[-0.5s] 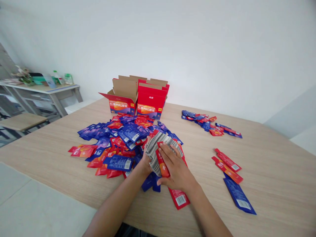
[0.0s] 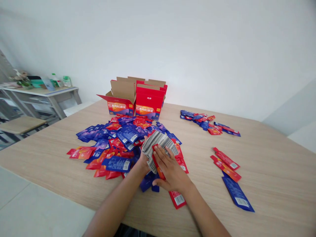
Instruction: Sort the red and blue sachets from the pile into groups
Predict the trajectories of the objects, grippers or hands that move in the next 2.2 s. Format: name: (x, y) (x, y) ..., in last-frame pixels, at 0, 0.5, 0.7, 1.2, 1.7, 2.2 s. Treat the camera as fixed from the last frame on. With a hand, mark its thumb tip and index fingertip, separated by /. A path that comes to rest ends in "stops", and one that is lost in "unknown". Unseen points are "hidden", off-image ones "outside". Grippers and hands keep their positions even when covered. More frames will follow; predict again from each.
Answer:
grey striped cloth: (156, 146) (156, 152) (157, 154) (165, 165) (156, 153) (164, 165)
red and orange sachet: (159, 163) (163, 157) (166, 154) (175, 147) (160, 153) (170, 154)
right hand: (151, 184)/(152, 153) (161, 160)/(157, 147) (165, 155)/(162, 143) (174, 152)/(176, 139) (159, 164)/(163, 148) (169, 156)/(167, 142)

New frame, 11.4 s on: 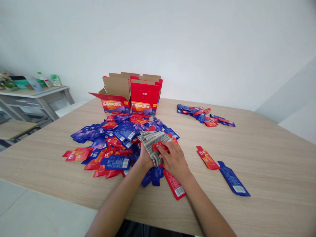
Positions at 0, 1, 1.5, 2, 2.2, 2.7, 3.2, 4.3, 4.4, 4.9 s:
grey striped cloth: (153, 144) (153, 145) (149, 140) (157, 149) (160, 154) (150, 144) (151, 143) (152, 142) (152, 141) (154, 144)
red and orange sachet: (164, 145) (168, 145) (160, 152) (173, 148) (170, 151) (159, 147) (158, 149) (157, 155) (157, 155) (161, 153)
left hand: (152, 138)/(158, 138) (151, 139)/(159, 137) (145, 137)/(153, 132) (159, 139)/(168, 141) (164, 142)/(170, 144) (149, 137)/(156, 137) unknown
right hand: (160, 155)/(154, 144) (163, 154)/(157, 144) (159, 159)/(150, 150) (181, 141)/(177, 135) (172, 143)/(169, 140) (155, 157)/(158, 142) (157, 159)/(155, 144) (155, 168)/(151, 146) (156, 165)/(152, 147) (162, 160)/(153, 145)

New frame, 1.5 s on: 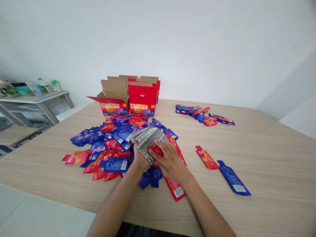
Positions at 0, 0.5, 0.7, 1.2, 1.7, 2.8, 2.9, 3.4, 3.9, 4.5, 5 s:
grey striped cloth: (147, 141) (155, 150) (158, 155) (148, 145) (148, 144) (150, 143) (149, 142) (152, 145) (163, 154) (158, 156) (145, 141)
red and orange sachet: (157, 153) (170, 149) (166, 152) (156, 148) (155, 150) (154, 156) (154, 155) (157, 153) (163, 156) (163, 151) (159, 152)
left hand: (143, 138)/(150, 133) (157, 140)/(166, 141) (161, 143)/(167, 145) (147, 139)/(154, 138) unknown
right hand: (157, 160)/(148, 151) (178, 141)/(174, 135) (170, 144)/(167, 140) (153, 158)/(155, 143) (155, 160)/(152, 145) (153, 169)/(149, 147) (155, 166)/(149, 148) (160, 161)/(151, 146) (162, 157)/(165, 140) (162, 149)/(161, 140) (158, 153)/(157, 140)

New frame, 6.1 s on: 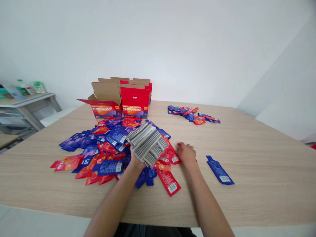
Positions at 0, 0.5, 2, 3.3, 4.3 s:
grey striped cloth: (147, 144) (152, 147) (148, 150) (149, 152) (160, 148)
red and orange sachet: (187, 152) (184, 143) (152, 145) (151, 145) (147, 149)
left hand: (138, 138)/(146, 136) (147, 140)/(155, 141) (146, 143)/(152, 140) (147, 142)/(155, 141) (148, 146)/(154, 146)
right hand: (180, 146)/(181, 145) (187, 134)/(183, 138) (153, 155)/(148, 144) (152, 156)/(150, 140) (148, 162)/(146, 145)

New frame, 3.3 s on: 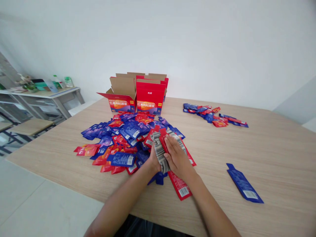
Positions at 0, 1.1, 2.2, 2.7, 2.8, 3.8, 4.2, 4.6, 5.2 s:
grey striped cloth: (161, 150) (174, 148) (160, 137) (153, 137) (153, 137) (157, 137) (172, 156) (164, 149) (162, 149)
red and orange sachet: (165, 144) (161, 148) (162, 155) (163, 147) (163, 148) (163, 153) (183, 141) (169, 145) (168, 144)
left hand: (160, 140)/(169, 139) (161, 144)/(168, 144) (153, 135)/(157, 135) (153, 134)/(165, 131) (153, 134)/(165, 130) (155, 136)/(163, 131) (177, 147)/(184, 144) (162, 141)/(169, 140) unknown
right hand: (164, 155)/(164, 138) (160, 160)/(160, 142) (160, 168)/(152, 148) (170, 151)/(163, 141) (170, 152)/(162, 141) (165, 158)/(156, 144) (180, 148)/(182, 134) (160, 157)/(168, 137) (165, 154)/(167, 138)

